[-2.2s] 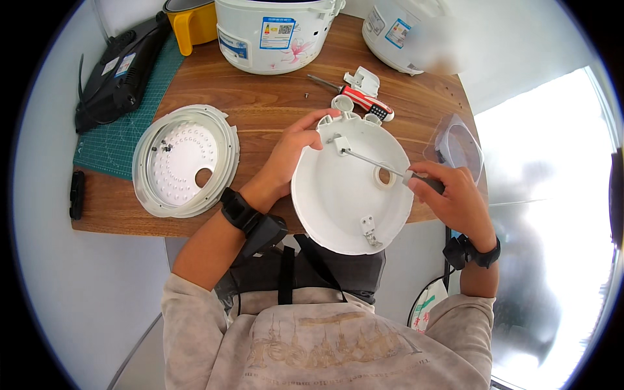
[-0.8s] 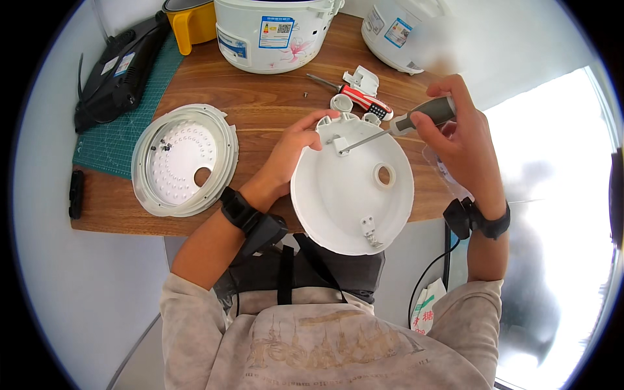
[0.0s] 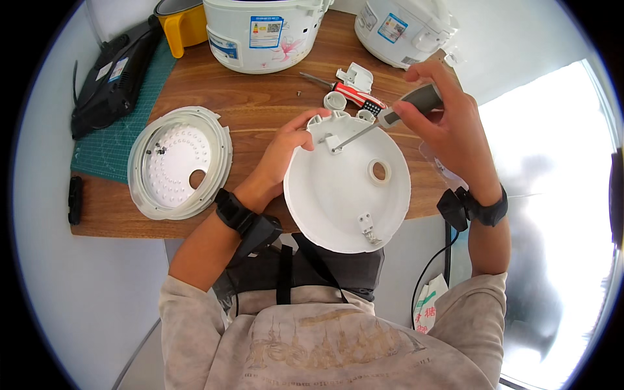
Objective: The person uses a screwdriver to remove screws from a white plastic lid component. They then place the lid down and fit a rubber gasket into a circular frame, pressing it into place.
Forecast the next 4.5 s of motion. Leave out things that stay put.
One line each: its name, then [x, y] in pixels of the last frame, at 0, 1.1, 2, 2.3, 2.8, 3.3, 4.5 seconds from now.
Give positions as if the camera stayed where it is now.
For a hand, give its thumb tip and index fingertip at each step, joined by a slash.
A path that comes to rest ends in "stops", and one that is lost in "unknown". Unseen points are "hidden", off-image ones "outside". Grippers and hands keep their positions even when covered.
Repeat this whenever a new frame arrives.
gray-handled screwdriver: [389, 118] [396, 114] [394, 173] [393, 174] [388, 173] [388, 170] [394, 126]
right hand: [398, 106]/[411, 82] [399, 93]/[424, 98] [410, 182]/[430, 176] [407, 181]/[432, 183] [399, 184]/[420, 177] [399, 180]/[418, 176] [403, 106]/[418, 100]

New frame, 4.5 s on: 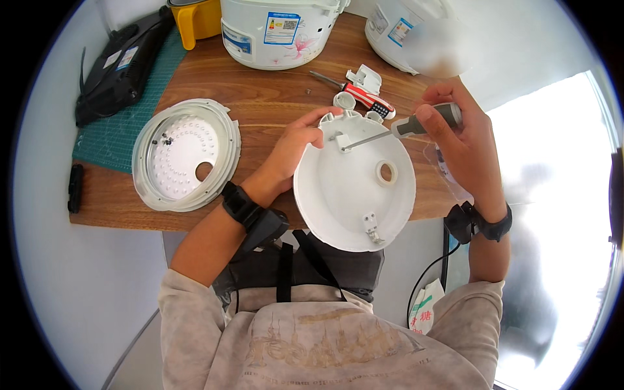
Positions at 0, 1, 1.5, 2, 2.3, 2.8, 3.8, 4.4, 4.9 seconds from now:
gray-handled screwdriver: [404, 128] [396, 119] [399, 143] [424, 177] [413, 184] [408, 188] [408, 186] [406, 166] [398, 158]
left hand: [320, 142]/[343, 113] [319, 143]/[341, 114] [320, 143]/[342, 113] [323, 145]/[337, 110] [326, 141]/[334, 110] [327, 136]/[327, 110] [319, 142]/[330, 105] [320, 137]/[333, 107] [323, 130]/[328, 105]
right hand: [414, 109]/[427, 104] [403, 115]/[422, 89] [413, 153]/[420, 130] [436, 190]/[449, 184] [422, 197]/[430, 187] [416, 204]/[427, 194] [415, 200]/[424, 188] [410, 181]/[425, 164] [405, 164]/[411, 157]

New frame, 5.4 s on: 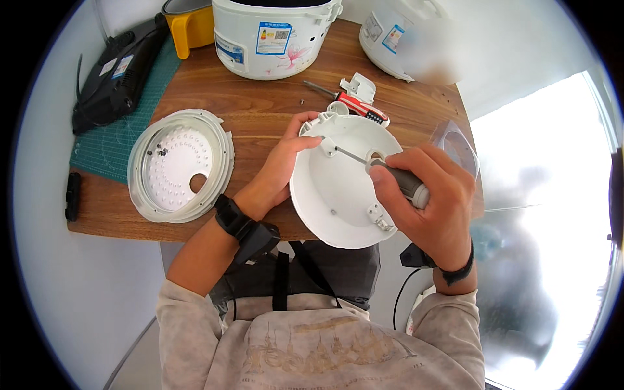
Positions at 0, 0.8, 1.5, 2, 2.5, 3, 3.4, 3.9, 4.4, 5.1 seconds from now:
gray-handled screwdriver: [380, 169] [389, 168] [386, 169] [380, 167] [393, 166] [406, 161] [399, 165] [383, 166] [392, 160] [428, 174]
left hand: [320, 138]/[323, 115] [319, 136]/[320, 116] [318, 133]/[320, 117] [320, 137]/[320, 118] [322, 142]/[319, 117] [321, 145]/[321, 118] [318, 151]/[322, 118] [314, 158]/[321, 119] [313, 151]/[322, 120] [316, 143]/[326, 120]
right hand: [376, 174]/[397, 172] [387, 181]/[405, 168] [390, 164]/[414, 172] [387, 170]/[406, 173] [402, 180]/[418, 170] [423, 159]/[432, 158] [418, 162]/[429, 160] [392, 165]/[415, 162] [405, 164]/[417, 148] [431, 186]/[433, 172]

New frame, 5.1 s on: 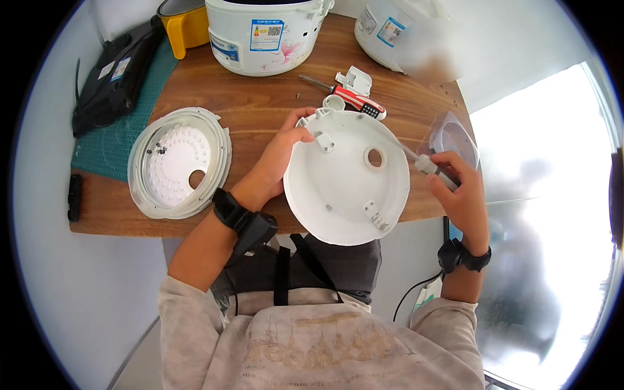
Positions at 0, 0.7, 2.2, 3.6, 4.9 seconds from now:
gray-handled screwdriver: [423, 163] [411, 158] [405, 177] stops
stars-and-stripes screwdriver: [349, 97] [349, 97] [350, 93] [374, 129] [365, 120]
left hand: [312, 136]/[321, 114] [308, 131]/[323, 120] [310, 129]/[325, 122] [314, 123]/[326, 118] [316, 129]/[325, 118]
right hand: [429, 176]/[431, 163] [404, 169]/[413, 160] [381, 109]/[376, 97] [402, 116]/[405, 99] [370, 119]/[383, 80]

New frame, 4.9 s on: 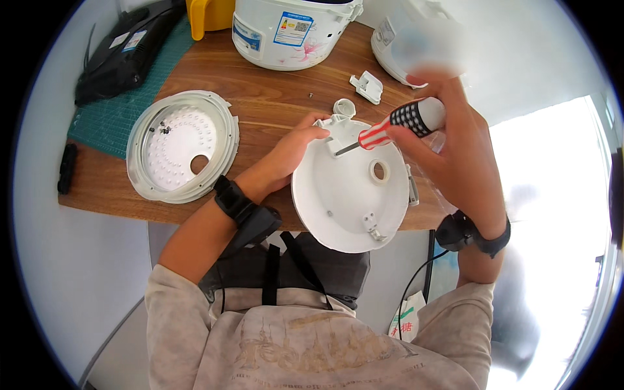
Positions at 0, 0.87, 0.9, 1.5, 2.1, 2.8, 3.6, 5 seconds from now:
stars-and-stripes screwdriver: [389, 129] [391, 138] [392, 139] [390, 135] [395, 135] [403, 127] [405, 137] [421, 187]
left hand: [326, 131]/[336, 121] [326, 131]/[335, 121] [326, 131]/[335, 121] [325, 130]/[334, 120] [324, 130]/[334, 120] [317, 133]/[327, 123] [319, 135]/[326, 125] [324, 187]/[325, 173]
right hand: [391, 128]/[408, 94] [387, 139]/[414, 109] [387, 141]/[413, 110] [409, 141]/[423, 109] [391, 146]/[415, 109] [390, 136]/[417, 99] [407, 154]/[424, 112] [441, 190]/[457, 175]

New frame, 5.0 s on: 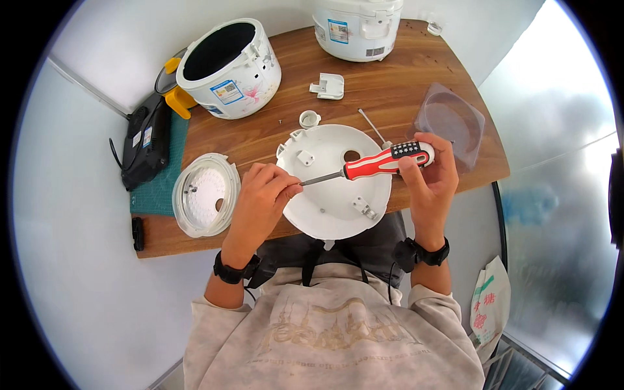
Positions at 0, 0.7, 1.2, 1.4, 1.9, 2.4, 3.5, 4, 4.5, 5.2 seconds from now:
white plastic rice cooker lid: [334, 181] [334, 181] [331, 181] [332, 182] [334, 182] [334, 188] [339, 192] [338, 193] [335, 196] [335, 197]
stars-and-stripes screwdriver: [374, 165] [399, 162] [347, 133] [336, 128] [333, 127] [309, 132] [295, 123] [300, 120] [293, 131] [298, 129]
left hand: [299, 194]/[296, 183] [288, 181]/[287, 169] [294, 150]/[298, 146] [299, 154]/[302, 148] [299, 155]/[301, 145] [301, 155]/[305, 144] [308, 159]/[308, 148] [309, 160]/[309, 150] [308, 159]/[308, 148] [305, 160]/[304, 148]
right hand: [398, 159]/[416, 136] [422, 161]/[441, 138] [347, 138]/[355, 102] [334, 135]/[341, 96] [332, 131]/[334, 91] [319, 143]/[284, 107] [283, 127]/[289, 102] [290, 133]/[299, 104] [286, 148]/[291, 120] [300, 144]/[303, 114]

